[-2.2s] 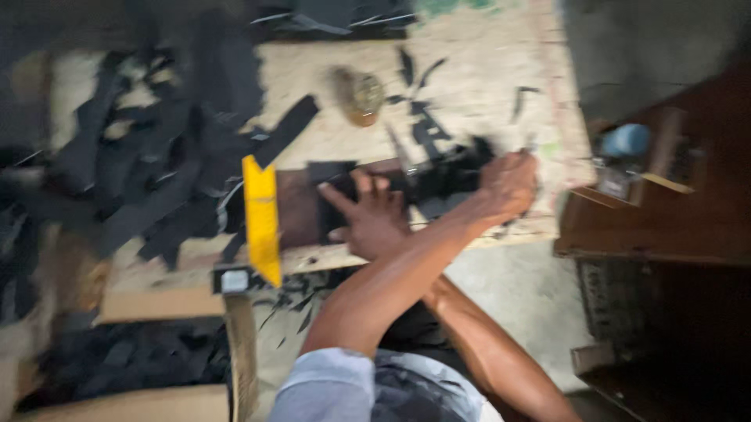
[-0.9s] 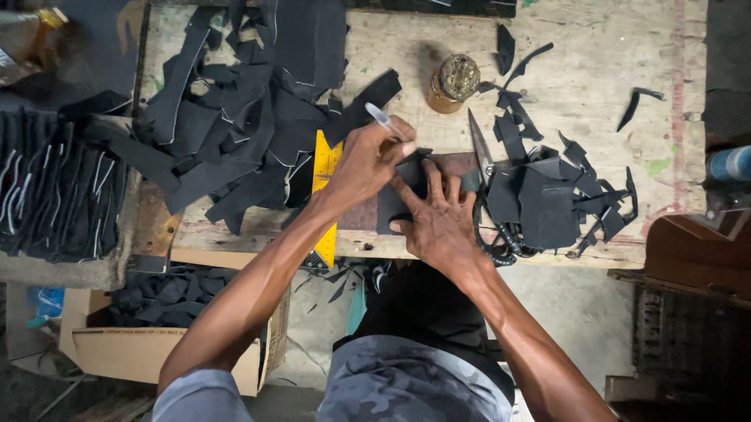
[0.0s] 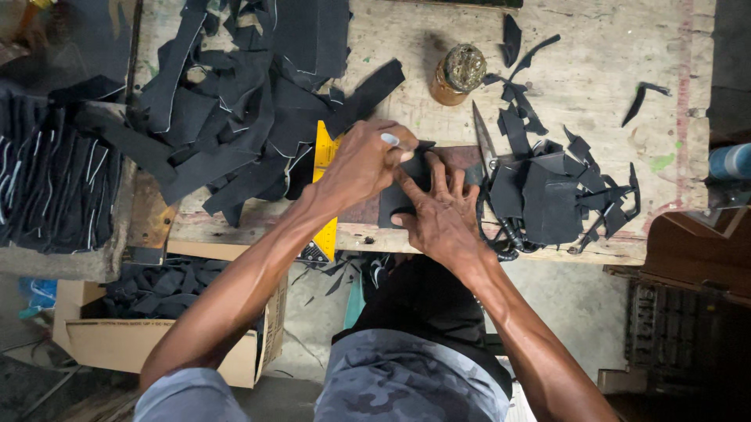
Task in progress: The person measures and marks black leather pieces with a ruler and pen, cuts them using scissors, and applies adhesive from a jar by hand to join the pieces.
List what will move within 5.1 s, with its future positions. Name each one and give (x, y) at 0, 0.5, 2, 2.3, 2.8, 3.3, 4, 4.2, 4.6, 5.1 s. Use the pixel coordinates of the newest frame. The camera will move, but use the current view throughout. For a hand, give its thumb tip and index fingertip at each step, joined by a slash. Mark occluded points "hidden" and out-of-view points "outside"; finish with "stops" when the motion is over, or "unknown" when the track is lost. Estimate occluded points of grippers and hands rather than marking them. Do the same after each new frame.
white pen: (391, 140) (370, 149) (368, 145) (379, 141) (382, 122) (358, 146) (317, 187) (306, 198) (298, 223) hidden
black-handled scissors: (493, 178) (493, 178) (493, 178) (493, 178) (493, 178) (498, 208) (490, 188) (553, 150) (638, 139) (603, 260)
small triangular black leather piece: (422, 148) (422, 148) (422, 148) (422, 148) (392, 157) (383, 133) (403, 189) (407, 182) (446, 141) (468, 196)
four-sided black leather piece: (402, 193) (402, 193) (402, 193) (402, 193) (410, 192) (454, 157) stops
left hand: (393, 161)/(408, 147) (376, 167)/(380, 153) (374, 169)/(386, 155) (374, 168)/(378, 150) (373, 153)/(375, 130) (383, 130)/(378, 118) (412, 175)/(417, 136) (416, 170)/(422, 120) (453, 131)/(466, 62) (474, 163)/(499, 63)
right hand: (397, 222)/(396, 173) (395, 222)/(392, 167) (396, 218)/(397, 166) (396, 218)/(397, 165) (420, 195)/(422, 152) (529, 222)/(522, 205) (506, 220)/(519, 191) (585, 184)/(585, 162) (626, 194)/(607, 152) (524, 303)/(536, 294)

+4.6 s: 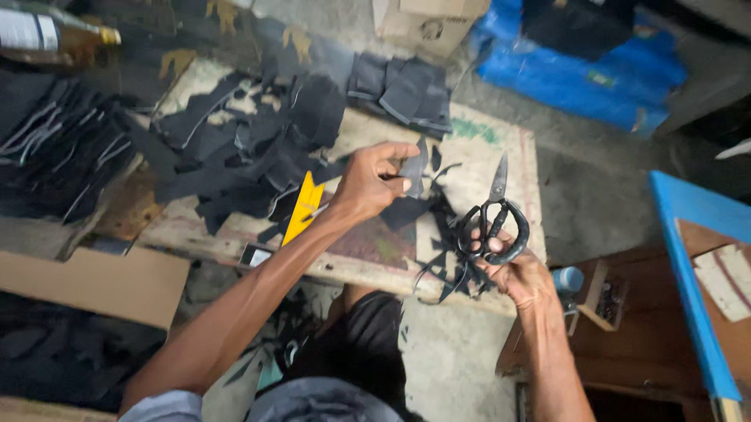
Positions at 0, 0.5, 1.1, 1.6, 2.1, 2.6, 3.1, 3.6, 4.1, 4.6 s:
white pen: (318, 212) hidden hidden hidden hidden (349, 204) stops
black-handled scissors: (494, 217) (489, 264) (447, 258) (450, 254) (452, 244) (449, 239) stops
small triangular black leather piece: (414, 168) (434, 153) (460, 152) (463, 153) (462, 152) (457, 149) (455, 147) (452, 151) (448, 178) (444, 182)
left hand: (409, 184)/(417, 152) (429, 172)/(439, 132) (455, 177)/(474, 135) (461, 178)/(474, 136) (460, 178)/(473, 134) (454, 175)/(466, 126) (453, 170)/(465, 122) (450, 166)/(460, 126) (448, 191)/(458, 151) (443, 192)/(452, 154)
right hand: (494, 241)/(481, 223) (450, 286)/(455, 292) (419, 278)/(421, 267) (420, 272)/(425, 267) (420, 260)/(427, 267) (423, 262)/(431, 268) (425, 263)/(431, 270) (421, 263)/(424, 276) (423, 249)/(431, 258) (424, 258)/(429, 269)

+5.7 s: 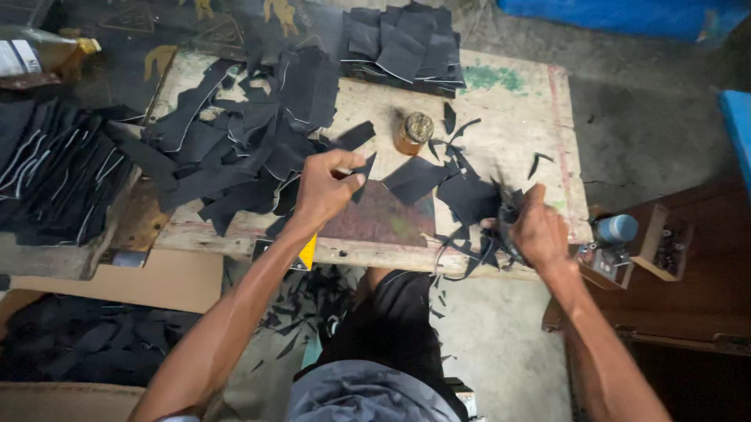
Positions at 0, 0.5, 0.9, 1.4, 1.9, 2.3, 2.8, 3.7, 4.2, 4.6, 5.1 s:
small triangular black leather piece: (364, 173) (351, 174) (342, 168) (363, 202) (363, 203) (362, 178) (377, 196) (378, 201) (379, 202) (377, 203) (386, 200)
four-sided black leather piece: (414, 181) (414, 181) (419, 184) (373, 221) stops
left hand: (361, 179)/(361, 160) (346, 191)/(344, 181) (345, 184)/(339, 179) (367, 221)/(365, 197) (367, 220)/(363, 198) (353, 191)/(358, 163) (369, 193)/(370, 185) (372, 195)/(373, 191) (371, 197)/(374, 191) (373, 196)/(376, 192) (369, 205)/(375, 199)
right hand: (490, 218)/(530, 204) (495, 212)/(495, 207) (428, 197)/(439, 178) (392, 218)/(394, 200) (384, 241)/(389, 214) (378, 248)/(377, 218) (377, 249)/(373, 217) stops

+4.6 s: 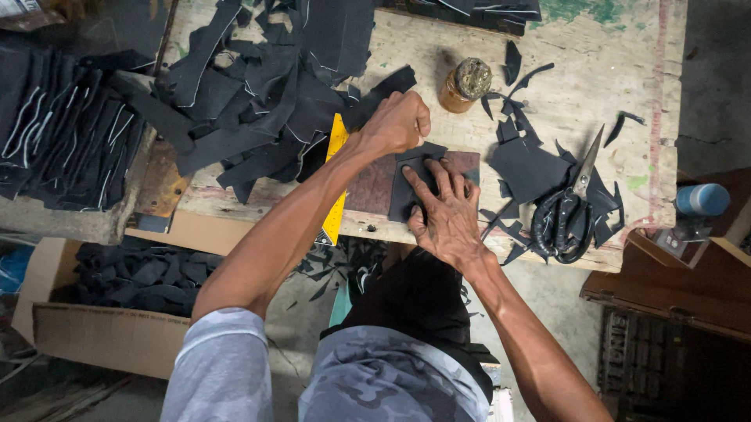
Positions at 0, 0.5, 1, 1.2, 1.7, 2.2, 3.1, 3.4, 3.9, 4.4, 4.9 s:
small triangular black leather piece: (421, 151) (433, 149) (422, 137) (422, 137) (422, 137) (422, 137) (422, 137) (422, 137) (425, 135) (429, 123) (473, 167)
amber adhesive jar: (461, 90) (461, 90) (461, 90) (489, 91) (482, 92) (472, 100) stops
round metal jar lid: (473, 79) (473, 79) (473, 79) (493, 65) (466, 9) (444, 22) (393, 54) stops
left hand: (416, 139)/(421, 133) (410, 150)/(419, 143) (468, 47)/(480, 12) (474, 97)/(496, 63) (465, 39)/outside (423, 49)/(427, 8) (403, 112)/(412, 101) (404, 132)/(416, 113) (400, 140)/(415, 120) (415, 139)/(426, 108) (453, 189)/(475, 139)
right hand: (417, 217)/(407, 170) (415, 214)/(409, 168) (487, 121)/(514, 77) (465, 99)/(515, 31) (461, 122)/(507, 50) (505, 132)/(483, 99) (510, 115)/(477, 102) (509, 115)/(479, 99) (509, 110)/(482, 96) (524, 106)/(504, 88) (489, 169)/(506, 123)

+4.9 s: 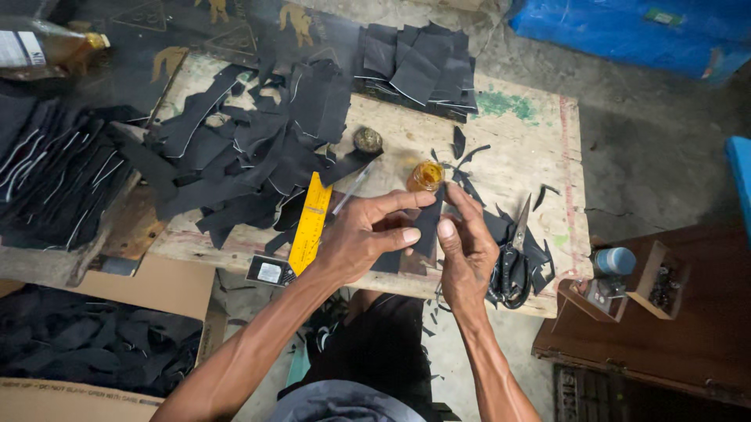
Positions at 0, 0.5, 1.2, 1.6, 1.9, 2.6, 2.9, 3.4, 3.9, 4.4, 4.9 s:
small triangular black leather piece: (429, 220) (434, 226) (432, 208) (428, 199) (435, 207) (436, 211) (443, 217) (431, 211) (392, 197) (382, 193) (382, 193)
four-sided black leather piece: (390, 258) (390, 258) (390, 258) (390, 258) (390, 258) (390, 258) (390, 258) (390, 258) (390, 258) (389, 244) (401, 243)
left hand: (415, 239)/(430, 201) (420, 243)/(437, 201) (421, 227)/(432, 183) (420, 219)/(427, 176) (420, 225)/(431, 183) (423, 226)/(435, 183) (426, 235)/(441, 193) (421, 225)/(432, 182) (375, 193)/(388, 185) (383, 245)/(374, 214) (388, 245)/(380, 214)
right hand: (442, 223)/(451, 191) (447, 239)/(454, 205) (436, 252)/(445, 223) (441, 261)/(448, 234) (469, 265)/(453, 225) (475, 256)/(457, 197) (477, 246)/(461, 188) (446, 258)/(447, 205) (459, 201)/(439, 183) (461, 190)/(438, 178) (457, 196)/(434, 179)

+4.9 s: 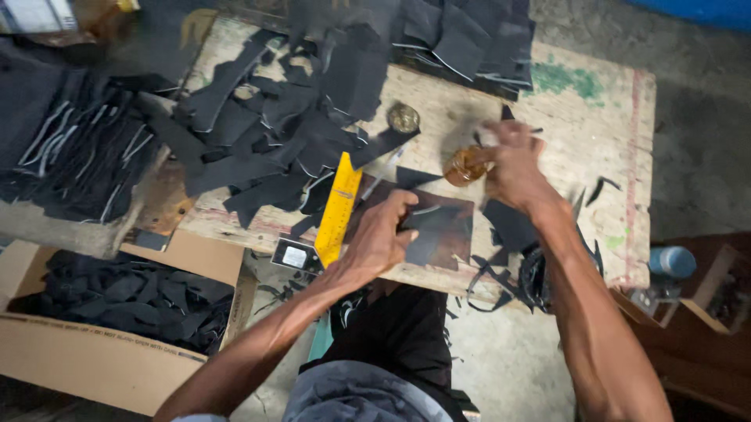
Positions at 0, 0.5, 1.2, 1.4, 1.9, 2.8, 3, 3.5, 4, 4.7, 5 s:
four-sided black leather piece: (429, 231) (417, 249) (424, 285) (425, 294) (423, 315) (422, 316) (420, 317) (422, 313) (424, 321) (451, 322) (452, 320)
left hand: (416, 235)/(411, 201) (414, 248)/(415, 221) (429, 278)/(450, 253) (430, 285)/(450, 261) (428, 297)/(453, 267) (424, 293)/(443, 265) (423, 291)/(442, 264) (419, 284)/(439, 254) (424, 295)/(446, 268) (441, 305)/(454, 284) (439, 305)/(454, 284)
right hand: (495, 185)/(471, 164) (504, 182)/(480, 166) (488, 261)/(462, 241) (495, 270)/(463, 251) (499, 291)/(464, 265) (504, 325)/(479, 285) (492, 325)/(481, 290) (511, 339)/(507, 314) (514, 345)/(477, 288) (553, 298)/(471, 263) (546, 319)/(473, 280)

